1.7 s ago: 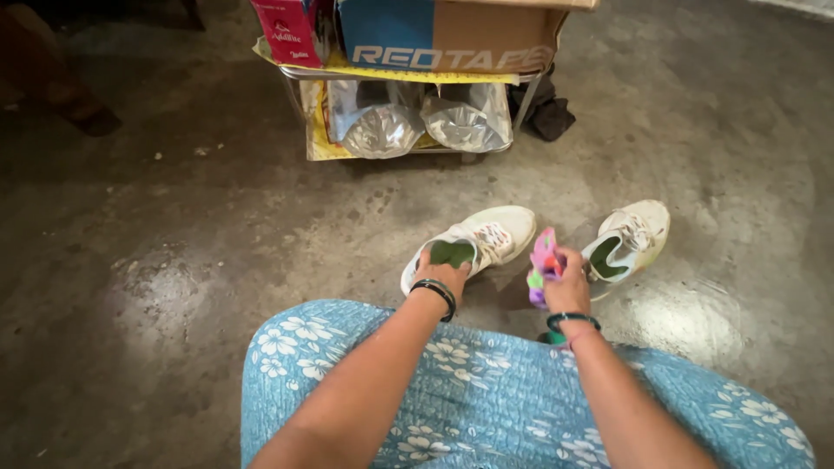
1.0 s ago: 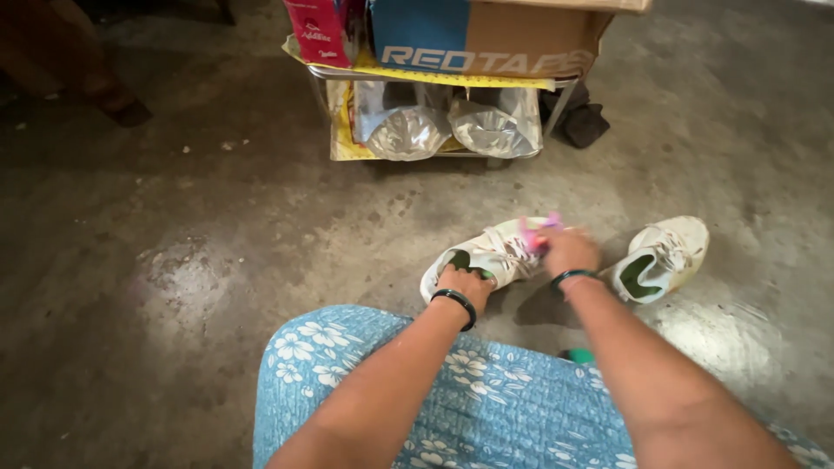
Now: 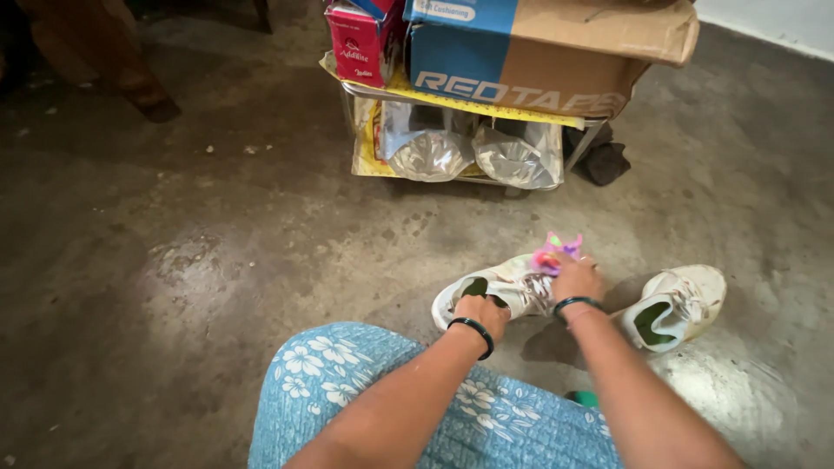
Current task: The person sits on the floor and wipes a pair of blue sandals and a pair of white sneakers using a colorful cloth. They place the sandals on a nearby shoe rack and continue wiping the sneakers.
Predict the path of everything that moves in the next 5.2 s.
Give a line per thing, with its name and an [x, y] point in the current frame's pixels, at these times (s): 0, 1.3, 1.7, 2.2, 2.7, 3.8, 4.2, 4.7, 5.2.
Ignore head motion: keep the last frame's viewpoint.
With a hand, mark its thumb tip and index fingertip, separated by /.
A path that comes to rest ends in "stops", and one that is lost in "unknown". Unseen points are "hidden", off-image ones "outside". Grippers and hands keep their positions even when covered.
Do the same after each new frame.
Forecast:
white sneaker: [508, 287] [513, 291] [522, 287] [522, 288] [521, 286] [523, 286] [511, 296] [513, 296] [490, 285]
pink multicolored cloth: [555, 254] [574, 284] [521, 311] [508, 321] [507, 318] [499, 330] [551, 293] [594, 283] [510, 308]
left hand: [497, 319]/[499, 319] [490, 280]/[478, 278] [488, 279]/[478, 276] [488, 280]/[481, 277] [485, 283]/[480, 277] [487, 275]/[480, 272] [488, 276]/[479, 274] [485, 279]/[479, 274] [470, 290]/[468, 280]
right hand: [553, 268]/[546, 255] [577, 303]/[585, 273] [534, 333]/[520, 305] [529, 333]/[519, 308] [528, 329]/[521, 304] [521, 339]/[508, 320] [561, 318]/[550, 293] [592, 303]/[598, 279] [523, 331]/[511, 304]

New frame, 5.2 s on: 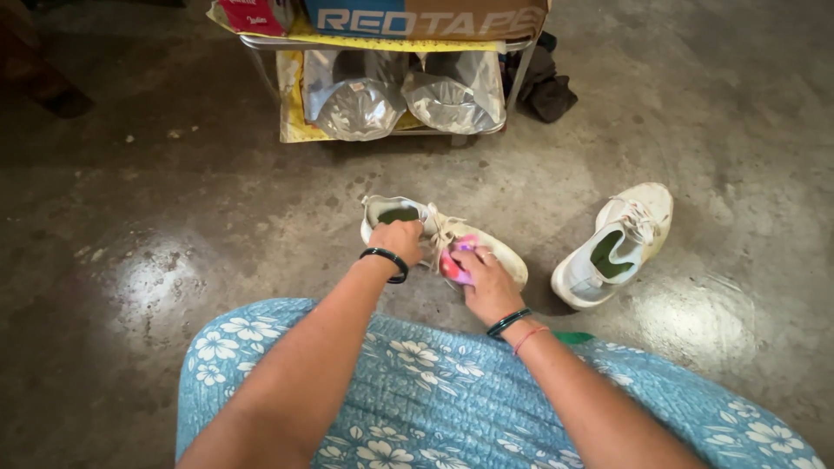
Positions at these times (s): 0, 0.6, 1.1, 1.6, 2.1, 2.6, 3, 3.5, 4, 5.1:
white sneaker: [440, 240] [443, 246] [443, 252] [459, 256] [457, 244] [461, 244] [479, 252] [487, 253] [489, 255] [471, 262]
pink multicolored cloth: [457, 259] [469, 254] [469, 248] [524, 228] [485, 238] [465, 226] [510, 215] [545, 231] [557, 251] [520, 227]
left hand: [419, 247]/[418, 237] [441, 225]/[415, 229] [428, 229]/[429, 228] [446, 242]/[448, 249] [477, 266]/[475, 265] [480, 283]/[481, 276] [476, 281]/[481, 274] [471, 283]/[480, 276] [474, 281]/[477, 276] [450, 258]/[441, 246]
right hand: [474, 281]/[458, 255] [492, 266]/[477, 250] [482, 274]/[475, 249] [531, 251]/[535, 222] [498, 248]/[484, 230] [490, 244]/[467, 217] [525, 239]/[506, 207] [538, 239]/[539, 220] [561, 251]/[556, 238] [535, 246]/[520, 230]

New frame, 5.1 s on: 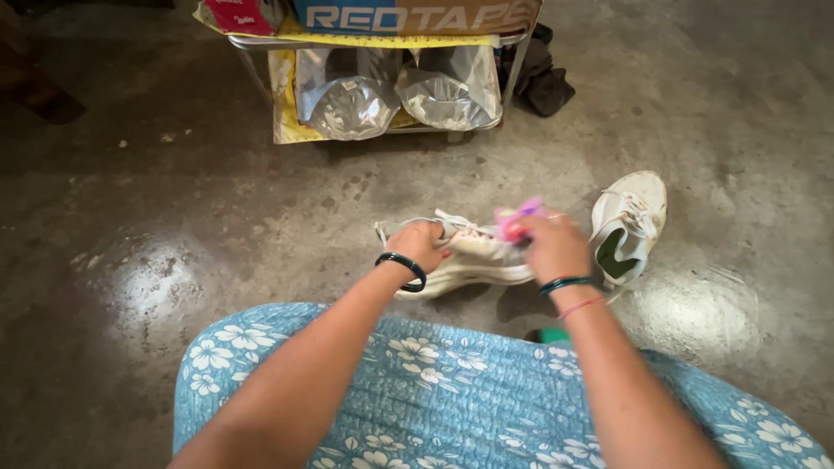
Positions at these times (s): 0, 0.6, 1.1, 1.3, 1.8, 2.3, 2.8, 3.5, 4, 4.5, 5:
white sneaker: [469, 258] [449, 250] [473, 242] [457, 247] [463, 240] [463, 241] [462, 244] [445, 248] [452, 250] [451, 233] [455, 230]
pink multicolored cloth: [517, 221] [462, 250] [447, 249] [515, 224] [448, 249] [447, 237] [535, 209] [478, 220] [509, 212] [569, 176] [439, 211]
left hand: [447, 254]/[438, 242] [428, 234]/[420, 218] [429, 234]/[429, 217] [435, 233]/[428, 211] [421, 233]/[422, 209] [422, 230]/[417, 211] [432, 231]/[425, 211] [427, 227]/[420, 205] [420, 280]/[407, 233] [441, 209]/[437, 221] [422, 193]/[425, 205]
right hand: [532, 241]/[517, 224] [474, 260]/[461, 249] [474, 260]/[455, 243] [517, 241]/[509, 226] [479, 262]/[452, 245] [485, 250]/[465, 227] [544, 235]/[531, 205] [508, 233]/[486, 210] [526, 234]/[512, 206] [578, 211]/[571, 169] [452, 245]/[438, 209]

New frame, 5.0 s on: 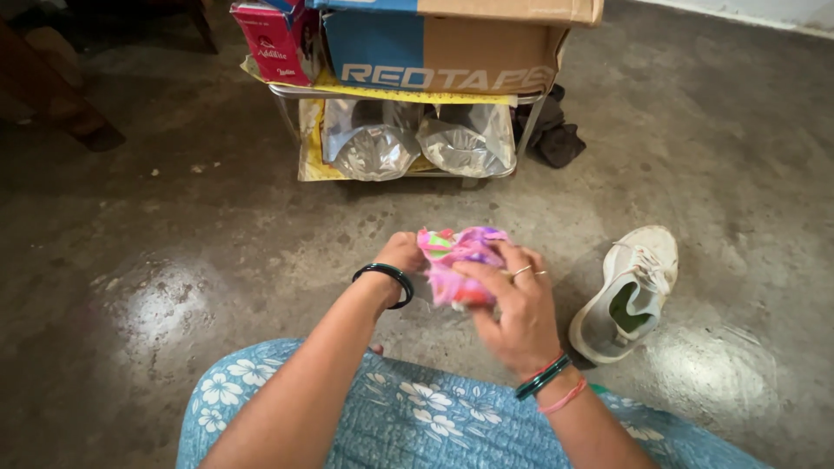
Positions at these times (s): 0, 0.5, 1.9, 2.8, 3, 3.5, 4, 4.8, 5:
white sneaker: [472, 280] [476, 277] [433, 256] [441, 249] [436, 248] [409, 234] [417, 237] [464, 259] [472, 240]
pink multicolored cloth: [461, 264] [540, 261] [497, 246] [481, 282] [498, 279] [492, 270] [502, 266] [519, 254] [513, 258]
left hand: [440, 241]/[441, 253] [462, 246]/[461, 258] [444, 229]/[480, 233] [460, 250]/[475, 246] [458, 248]/[477, 245] [476, 267]/[480, 283] [470, 257]/[466, 290] [403, 217]/[460, 215] [413, 213]/[464, 211]
right hand: [473, 299]/[461, 263] [540, 263]/[547, 254] [493, 282]/[486, 248] [497, 296]/[485, 273] [509, 292]/[495, 279] [500, 285]/[493, 258] [504, 283]/[501, 253] stops

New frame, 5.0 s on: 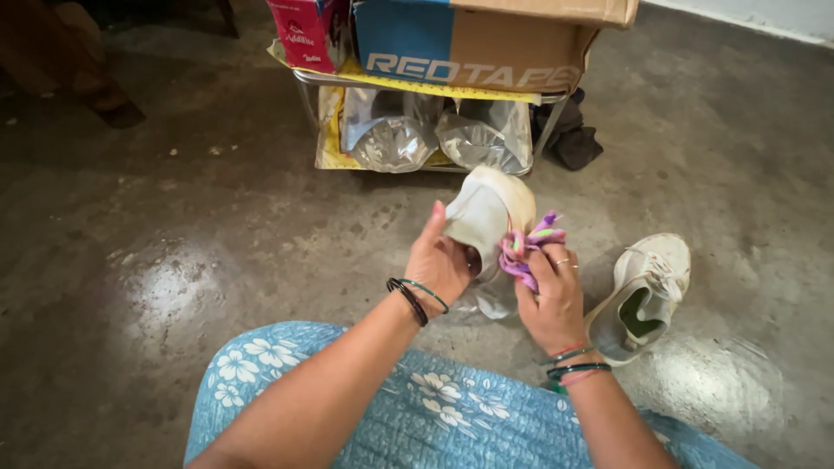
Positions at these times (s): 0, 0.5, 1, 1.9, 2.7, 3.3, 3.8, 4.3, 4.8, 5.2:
white sneaker: [487, 232] [468, 236] [481, 259] [454, 267] [476, 290] [475, 291] [471, 287] [462, 285] stops
pink multicolored cloth: [528, 251] [523, 309] [531, 276] [527, 264] [548, 279] [562, 280] [537, 280] [494, 284] [472, 284] [497, 260]
left hand: [432, 202]/[481, 203] [442, 210]/[451, 205] [460, 227]/[481, 228] [480, 282]/[453, 283] [461, 246]/[470, 266] [459, 243]/[460, 266] [448, 237]/[470, 255] [448, 234]/[481, 259] [445, 233]/[472, 262] [454, 234]/[485, 258]
right hand: [522, 278]/[518, 251] [527, 314]/[524, 303] [528, 293]/[522, 285] [523, 290]/[519, 276] [540, 297]/[529, 285] [555, 295]/[549, 276] [537, 298]/[528, 279] [507, 305]/[493, 286] [490, 307]/[471, 285] [502, 288]/[498, 267]

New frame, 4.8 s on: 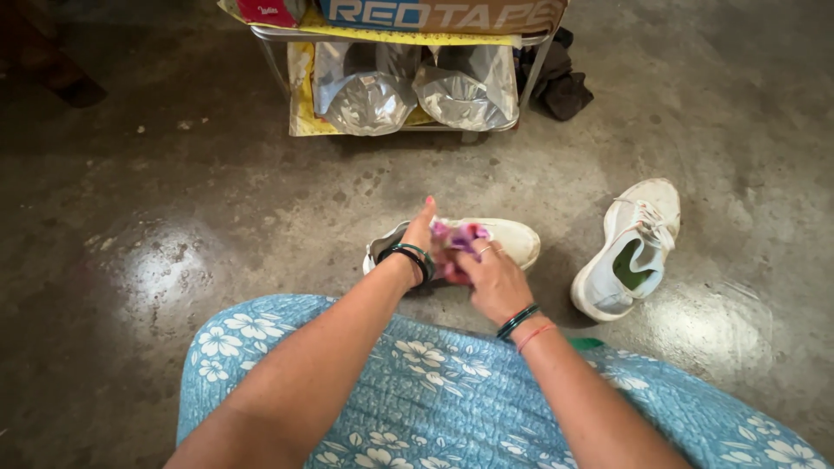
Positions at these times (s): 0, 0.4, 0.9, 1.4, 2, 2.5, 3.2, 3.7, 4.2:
white sneaker: [451, 250] [450, 251] [455, 249] [454, 250] [471, 271] [477, 259] [460, 258] [469, 253] [467, 254]
pink multicolored cloth: [457, 249] [483, 222] [512, 226] [515, 245] [466, 234] [527, 213] [486, 222] [522, 225] [521, 229]
left hand: [430, 197]/[459, 226] [438, 197]/[471, 221] [439, 200]/[459, 218] [453, 262]/[433, 250] [451, 238]/[442, 234] [450, 233]/[443, 217] [441, 237]/[433, 209] stops
right hand: [477, 271]/[457, 250] [489, 251]/[484, 229] [506, 251]/[503, 228] [522, 267]/[518, 242] [487, 260]/[470, 240] [530, 242]/[523, 222] [496, 248]/[487, 232] [528, 241]/[518, 230] [529, 244]/[525, 236]

